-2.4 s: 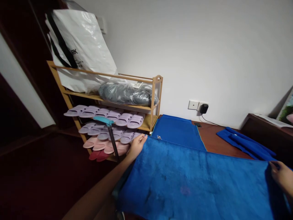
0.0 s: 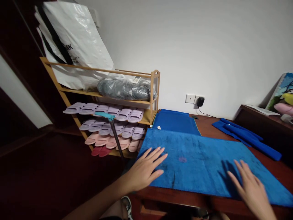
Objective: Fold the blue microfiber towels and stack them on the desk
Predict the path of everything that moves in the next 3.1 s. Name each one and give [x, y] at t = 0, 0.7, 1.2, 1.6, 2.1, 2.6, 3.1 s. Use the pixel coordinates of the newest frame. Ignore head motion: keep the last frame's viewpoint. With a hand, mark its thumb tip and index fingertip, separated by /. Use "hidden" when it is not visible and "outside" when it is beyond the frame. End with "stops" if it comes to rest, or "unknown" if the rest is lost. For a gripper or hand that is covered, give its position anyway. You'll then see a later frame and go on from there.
left hand: [161, 172]/[167, 156] [161, 169]/[165, 156] [191, 137]/[189, 135] [204, 138]/[202, 131] [202, 136]/[201, 135] [201, 136]/[199, 136] [205, 118]/[204, 121]
right hand: [233, 179]/[235, 162] [210, 183]/[214, 166] [210, 183]/[212, 165] [208, 179]/[213, 163] unknown

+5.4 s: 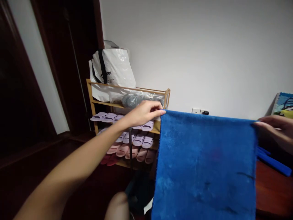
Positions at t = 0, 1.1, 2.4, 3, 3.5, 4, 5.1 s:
stained light blue towel: [206, 168] [188, 173] [212, 187] [208, 157] [189, 157] [186, 164] [186, 159]
left hand: [166, 112]/[161, 117] [166, 141]/[166, 139] [152, 147]/[150, 153] [164, 107]/[162, 113] [169, 117]/[169, 121] [174, 128]/[174, 125] [178, 179]/[182, 161]
right hand: [256, 125]/[258, 124] [200, 149]/[203, 150] unknown

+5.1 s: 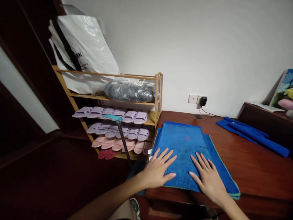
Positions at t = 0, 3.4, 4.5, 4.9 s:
royal blue microfiber towel: [261, 139] [261, 139] [237, 152] [232, 153]
royal blue microfiber towel: [236, 126] [236, 126] [239, 129] [243, 134]
left hand: [174, 177]/[178, 157] [173, 170]/[177, 160] unknown

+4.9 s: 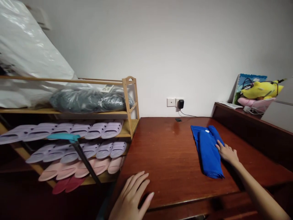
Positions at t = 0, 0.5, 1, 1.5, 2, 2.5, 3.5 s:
royal blue microfiber towel: [210, 154] [197, 187] [155, 186] [154, 183] [160, 187] [162, 191] [163, 207]
royal blue microfiber towel: [214, 136] [209, 162] [218, 149] [237, 150] stops
left hand: [149, 194]/[151, 183] [209, 219]/[209, 189] [143, 216]/[161, 189] outside/[160, 183] [175, 212]/[170, 180] outside/[178, 219] [125, 198]/[132, 178]
right hand: [217, 145]/[218, 141] [216, 170]/[210, 159] [231, 149]/[226, 143] [218, 149]/[221, 148] [178, 206]/[175, 195] outside [210, 202]/[217, 184]

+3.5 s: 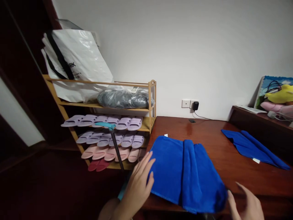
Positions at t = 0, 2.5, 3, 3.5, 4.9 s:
royal blue microfiber towel: [185, 174] [201, 162] [205, 161] stops
left hand: [152, 171]/[157, 158] [161, 150]/[160, 142] [161, 149]/[161, 141] [161, 152]/[161, 142] [201, 146]/[201, 141]
right hand: [223, 189]/[230, 177] [234, 145]/[235, 141] [233, 143]/[233, 139] [247, 172]/[241, 161] [195, 191]/[198, 172]

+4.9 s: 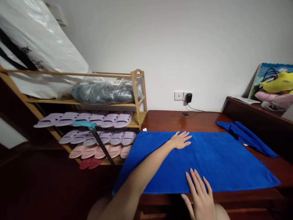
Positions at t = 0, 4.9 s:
royal blue microfiber towel: [197, 162] [181, 165]
left hand: [192, 142]/[193, 136] [177, 114]/[175, 117]
right hand: [184, 192]/[187, 173] [235, 176]/[232, 168]

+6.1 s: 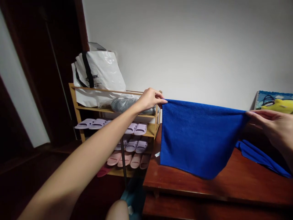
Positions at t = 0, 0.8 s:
left hand: [168, 103]/[165, 103] [164, 100]/[159, 106]

